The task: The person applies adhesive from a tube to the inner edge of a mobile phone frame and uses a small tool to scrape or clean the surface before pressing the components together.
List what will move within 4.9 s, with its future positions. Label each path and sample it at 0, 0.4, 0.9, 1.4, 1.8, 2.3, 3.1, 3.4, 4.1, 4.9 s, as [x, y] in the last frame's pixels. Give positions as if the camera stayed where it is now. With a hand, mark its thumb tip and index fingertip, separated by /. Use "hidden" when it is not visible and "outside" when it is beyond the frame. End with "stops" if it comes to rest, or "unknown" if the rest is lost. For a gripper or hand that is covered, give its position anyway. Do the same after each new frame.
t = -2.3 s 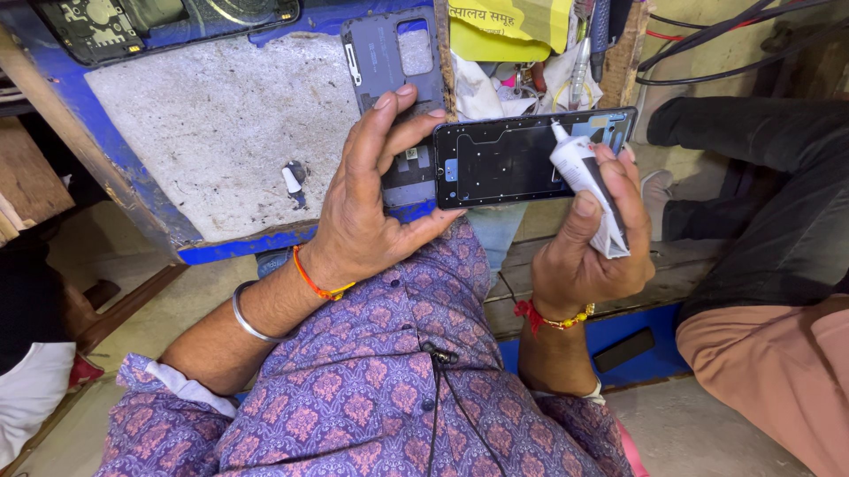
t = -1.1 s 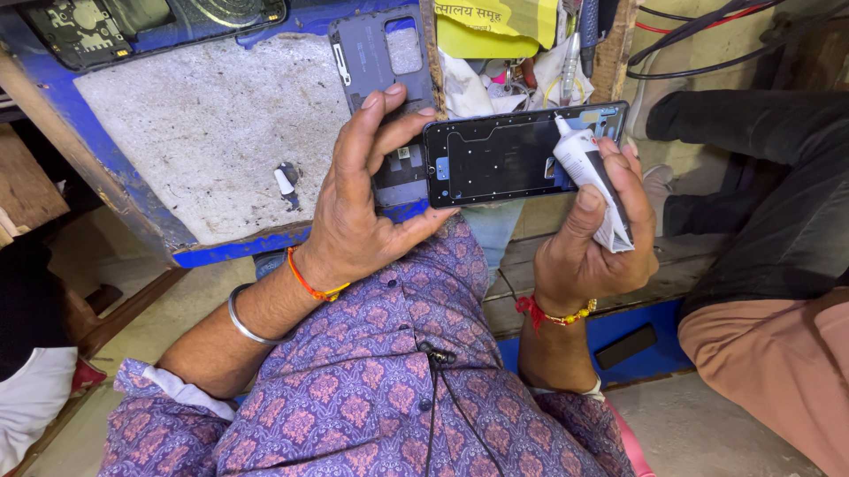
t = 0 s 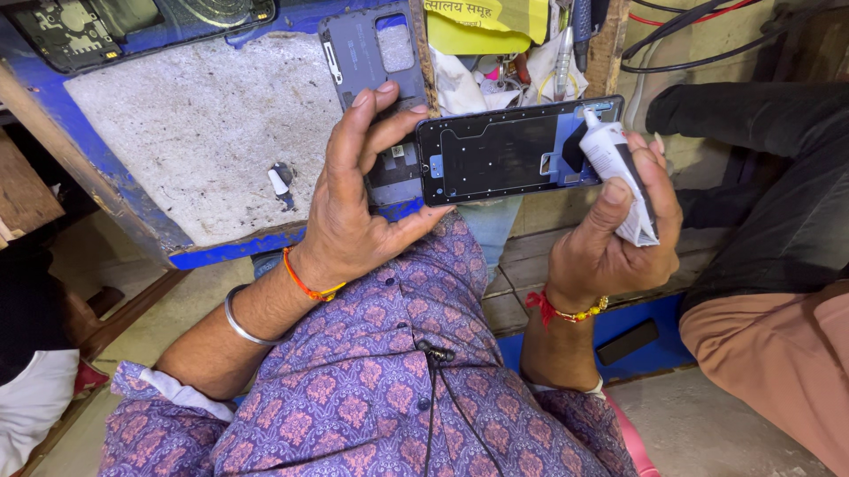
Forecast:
white adhesive tube: [618, 179] [604, 180] [630, 179] [642, 177] [634, 178] [642, 175] [697, 178] [668, 245] [551, 245] [500, 197]
left hand: [449, 203]/[366, 96] [450, 205]/[364, 96] [450, 205]/[364, 95] [450, 204]/[364, 96] [449, 205]/[363, 97] [449, 204]/[362, 95] [455, 213]/[379, 111] [443, 287]/[418, 281] [381, 227]/[384, 205] [359, 231]/[363, 206]
right hand: [618, 180]/[643, 154] [607, 181]/[634, 156] [633, 180]/[660, 155] [643, 178]/[672, 152] [631, 179]/[656, 154] [643, 177]/[669, 153] [725, 187]/[703, 159] [710, 246]/[670, 230] [555, 263]/[564, 221] [483, 204]/[511, 170]

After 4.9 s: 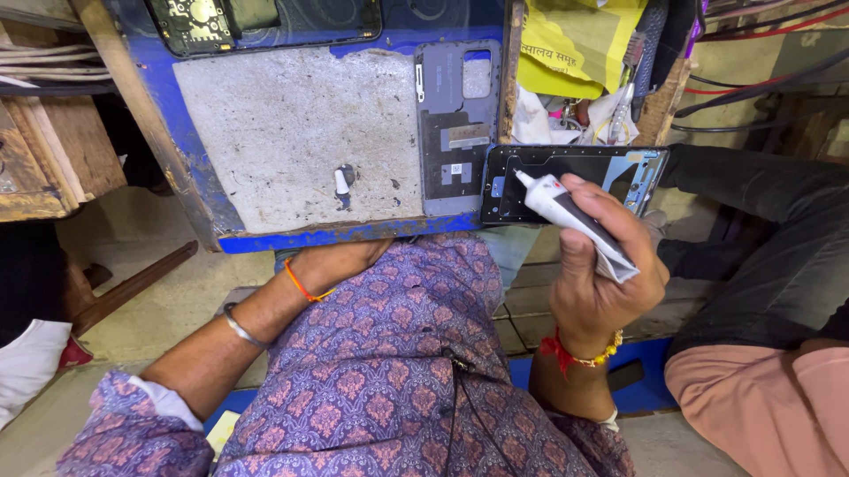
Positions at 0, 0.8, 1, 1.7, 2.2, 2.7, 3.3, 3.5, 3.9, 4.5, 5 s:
white adhesive tube: [577, 223] [550, 205] [554, 202] [550, 321] [613, 321] [635, 323] [689, 238] [691, 253] [663, 322] [661, 322] [683, 301]
black phone frame: [572, 184] [572, 184] [572, 184] [572, 184] [572, 184] [572, 184] [570, 185] [574, 187] [586, 193] [603, 181] [592, 175]
left hand: [390, 238]/[397, 214] [376, 238]/[385, 216] [372, 239]/[380, 217] [433, 320]/[471, 320] [460, 294]/[469, 285] [457, 318]/[444, 292] [485, 265]/[477, 176] [498, 272]/[486, 180] [551, 250]/[511, 134] [650, 163]/[690, 118] [616, 191]/[674, 139]
right hand: [565, 227]/[586, 200] [528, 199]/[557, 173] [534, 193]/[561, 175] [559, 311]/[541, 292] [650, 320]/[599, 311] [676, 327]/[628, 302] [738, 244]/[685, 232] [747, 255]/[690, 245] [710, 335]/[651, 303] [694, 327]/[654, 301] [723, 313]/[688, 280]

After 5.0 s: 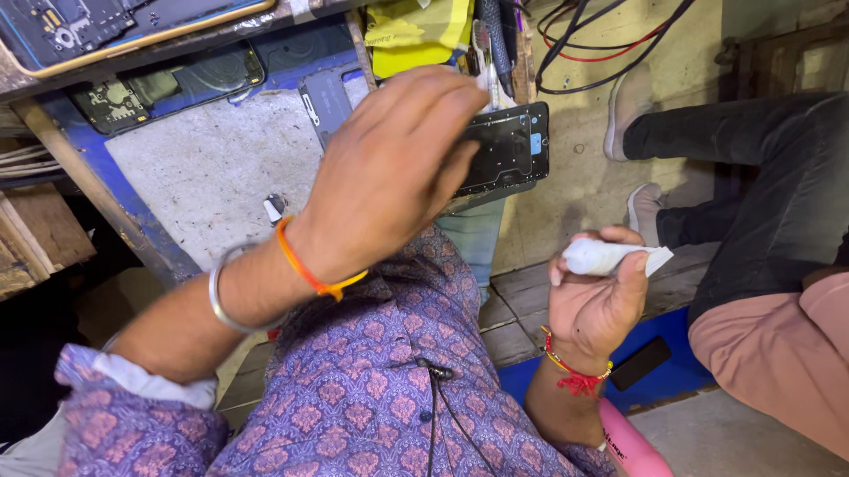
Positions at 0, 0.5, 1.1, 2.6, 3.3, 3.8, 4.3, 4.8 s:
white adhesive tube: [612, 258] [562, 248] [432, 214] [436, 206] [437, 206] [439, 206] [454, 200] [446, 206]
black phone frame: [478, 154] [478, 154] [462, 167] stops
left hand: [469, 164]/[478, 106] [415, 236]/[364, 145] [403, 223]/[325, 136] [410, 223]/[324, 139] [412, 224]/[325, 141] unknown
right hand: [648, 261]/[613, 238] [568, 269]/[577, 213] [419, 208]/[434, 177] [426, 202]/[440, 174] [431, 201]/[443, 175] [437, 199]/[446, 173] [448, 194]/[458, 170] [443, 195]/[453, 172]

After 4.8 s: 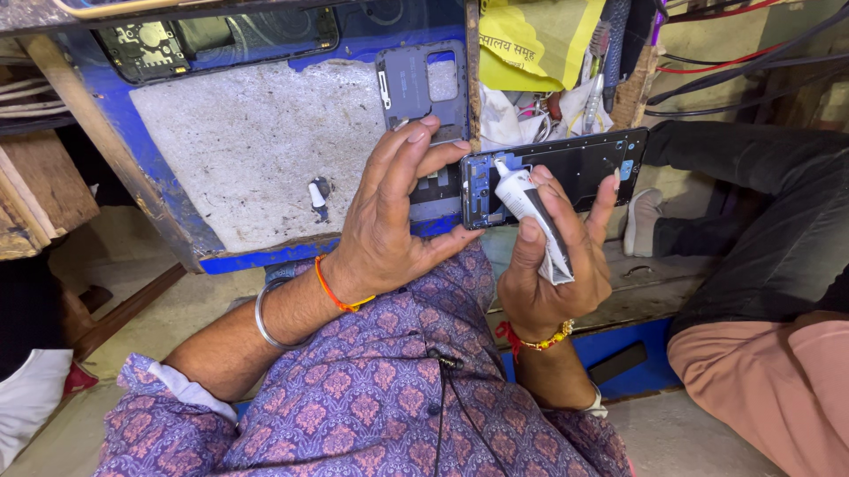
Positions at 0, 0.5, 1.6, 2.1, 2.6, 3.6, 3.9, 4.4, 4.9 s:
white adhesive tube: [533, 221] [556, 215] [562, 216] [577, 212] [595, 209] [602, 211] [620, 209] stops
right hand: [533, 210]/[548, 185] [554, 209]/[571, 182] [561, 210]/[578, 182] [578, 207]/[594, 182] [595, 204]/[612, 179] [605, 204]/[620, 180] [625, 201]/[637, 175] stops

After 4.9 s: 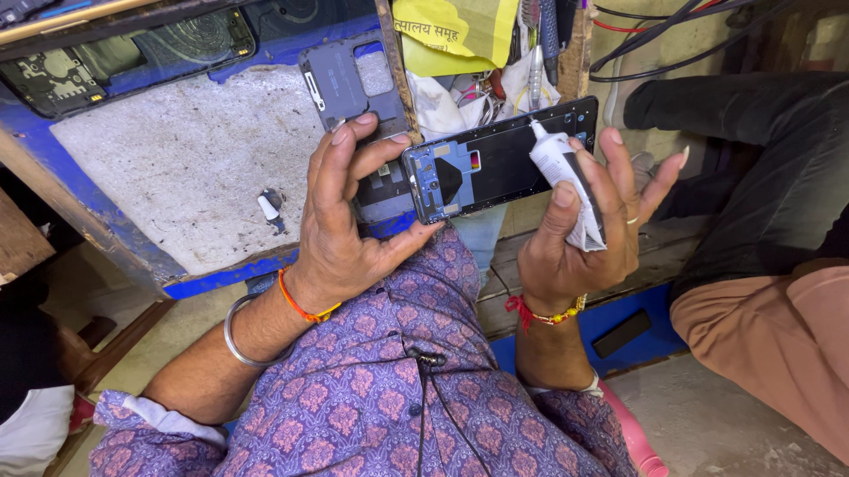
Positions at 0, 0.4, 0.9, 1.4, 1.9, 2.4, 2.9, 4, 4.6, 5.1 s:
white adhesive tube: [568, 184] [591, 178] [593, 178] [587, 177] [598, 175] [610, 171] [621, 168] [576, 219] [545, 249] [485, 212]
black phone frame: [501, 159] [501, 159] [502, 158] [502, 157] [502, 156] [500, 157] [500, 158] [496, 160] [482, 171] [468, 173]
left hand: [438, 220]/[349, 132] [438, 219]/[350, 134] [438, 220]/[348, 130] [439, 220]/[349, 128] [438, 219]/[348, 129] [436, 219]/[346, 129] [436, 219]/[346, 129] [435, 218]/[356, 130] [420, 221]/[342, 141] [416, 226]/[333, 142]
right hand: [567, 179]/[580, 151] [594, 177]/[604, 149] [597, 174]/[606, 144] [589, 174]/[598, 147] [603, 171]/[612, 144] [615, 165]/[621, 139] [624, 161]/[630, 137] [586, 213]/[566, 203] [548, 260]/[558, 214] [462, 200]/[482, 180]

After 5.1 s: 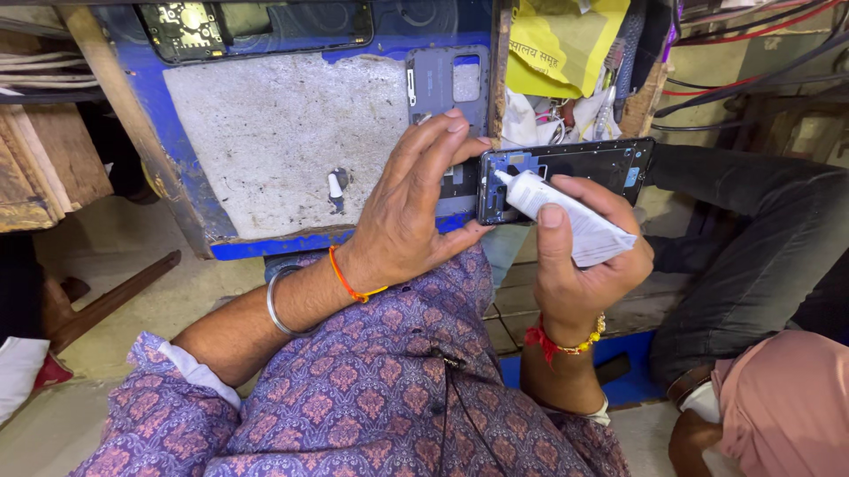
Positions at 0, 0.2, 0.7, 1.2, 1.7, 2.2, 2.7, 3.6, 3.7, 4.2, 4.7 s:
white adhesive tube: [566, 219] [557, 211] stops
right hand: [551, 204]/[566, 190] [542, 195]/[558, 184] [533, 195]/[553, 183] [535, 191]/[557, 176] [536, 193]/[553, 184] [533, 192]/[553, 176] [536, 192]/[550, 182] stops

